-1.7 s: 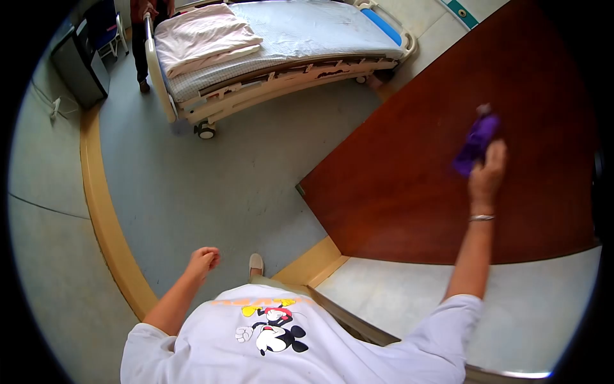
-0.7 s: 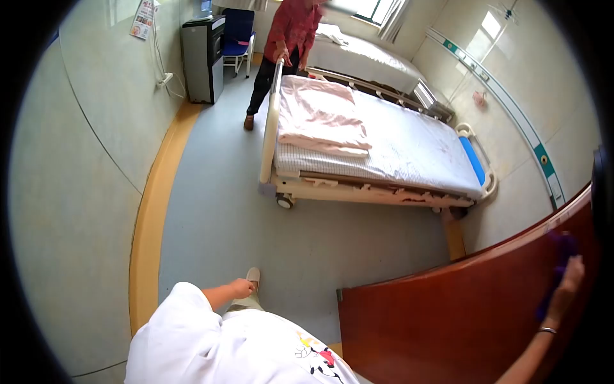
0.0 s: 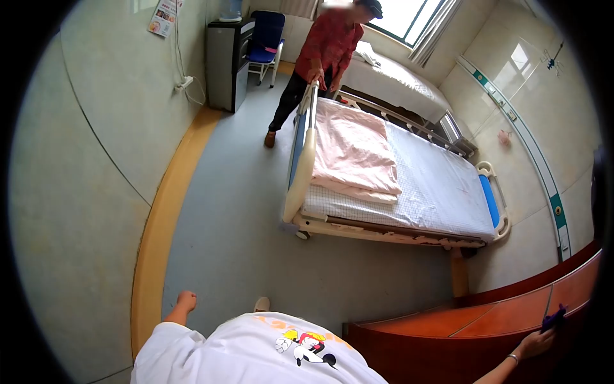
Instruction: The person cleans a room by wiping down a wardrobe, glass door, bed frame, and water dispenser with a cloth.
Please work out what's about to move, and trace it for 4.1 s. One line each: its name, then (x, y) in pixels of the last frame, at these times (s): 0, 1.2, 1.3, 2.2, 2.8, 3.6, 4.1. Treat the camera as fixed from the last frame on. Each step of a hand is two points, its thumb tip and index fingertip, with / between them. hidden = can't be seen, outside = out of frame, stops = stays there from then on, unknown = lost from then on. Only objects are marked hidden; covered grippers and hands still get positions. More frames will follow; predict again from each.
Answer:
purple cleaning cloth: (554, 319) (307, 139) (307, 136) (304, 113) stops
left hand: (194, 298)/(196, 298) (313, 65)/(312, 73) unknown
right hand: (552, 327)/(558, 325) (308, 150)/(310, 140) unknown

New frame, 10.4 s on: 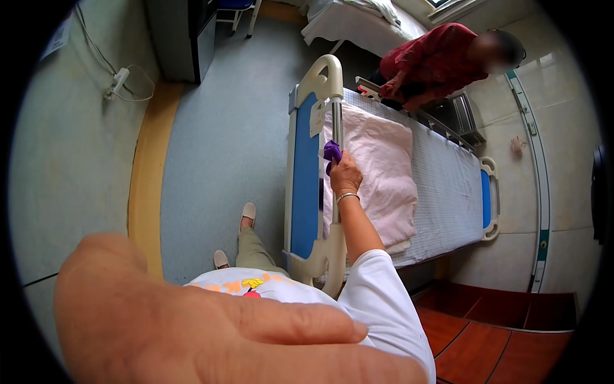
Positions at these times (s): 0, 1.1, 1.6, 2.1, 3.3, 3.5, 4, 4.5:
left hand: outside (317, 370)/(314, 366) outside outside (343, 280)/(334, 282) (355, 297)/(342, 298) (406, 335)/(385, 340) unknown

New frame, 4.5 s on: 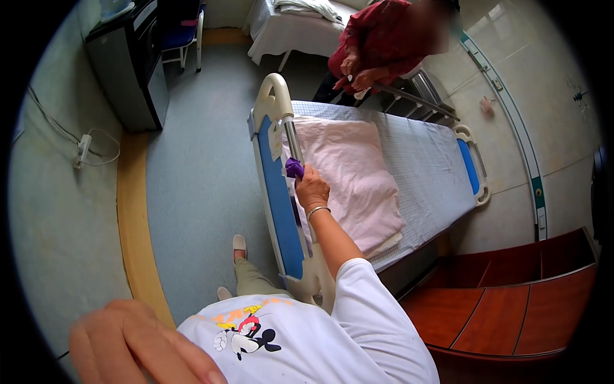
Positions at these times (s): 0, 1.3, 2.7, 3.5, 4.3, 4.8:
purple cleaning cloth: (295, 169) (288, 146) (326, 253) (310, 185) (299, 159) (308, 234)
right hand: (299, 176)/(308, 167) (292, 152)/(301, 144) (323, 257)/(322, 268) (304, 193)/(315, 189) (297, 169)/(307, 159) (303, 241)/(306, 231)

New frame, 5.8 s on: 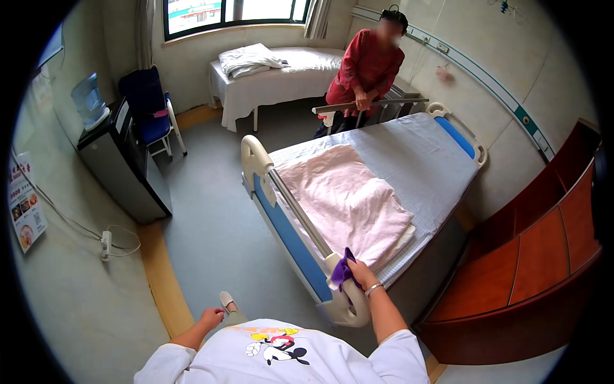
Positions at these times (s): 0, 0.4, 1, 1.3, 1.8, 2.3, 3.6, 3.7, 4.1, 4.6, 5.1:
purple cleaning cloth: (343, 270) (334, 256) (352, 331) (361, 326) (336, 278) (288, 212) (267, 172) (255, 164) (242, 143) (251, 147) (242, 154)
left hand: (222, 315)/(223, 314) (211, 318)/(213, 316) (212, 322)/(212, 320) (216, 326)/(216, 324) (217, 321)/(219, 319) (192, 335)/(195, 336) (166, 290)/(167, 291) (167, 296)/(167, 297) (161, 251)/(164, 253) (162, 232)/(164, 234) (167, 202)/(169, 204)
right hand: (347, 260)/(343, 266) (342, 250)/(342, 257) (362, 306)/(355, 307) (374, 310)/(366, 309) (335, 281)/(343, 265) (288, 208)/(293, 193) (266, 163)/(272, 159) (259, 157)/(264, 147) (242, 139)/(248, 136) (248, 146)/(252, 154) (249, 152)/(249, 158)

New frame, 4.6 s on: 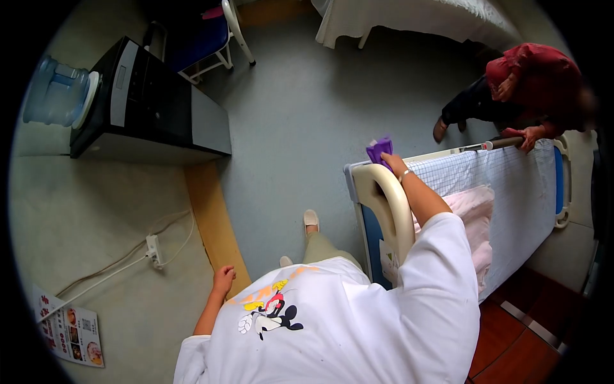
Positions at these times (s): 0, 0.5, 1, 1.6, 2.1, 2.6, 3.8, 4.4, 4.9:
purple cleaning cloth: (380, 152) (371, 195) (426, 242) (393, 183) (408, 208) (412, 320) (385, 329) (333, 335) (436, 259)
left hand: (232, 269)/(234, 266) (235, 230)/(236, 227) (207, 193)/(210, 190) (197, 197)/(200, 195) (205, 195)/(208, 194) (251, 180)/(252, 178) (286, 198)/(289, 196) (259, 202)/(261, 200) (258, 162)/(261, 161)
right hand: (377, 152)/(377, 161) (384, 205)/(380, 206) (420, 239)/(420, 240) (361, 179)/(365, 174) (379, 202)/(385, 195) (404, 324)/(411, 324) (396, 330)/(394, 329) (348, 339)/(341, 344) (431, 281)/(435, 279)

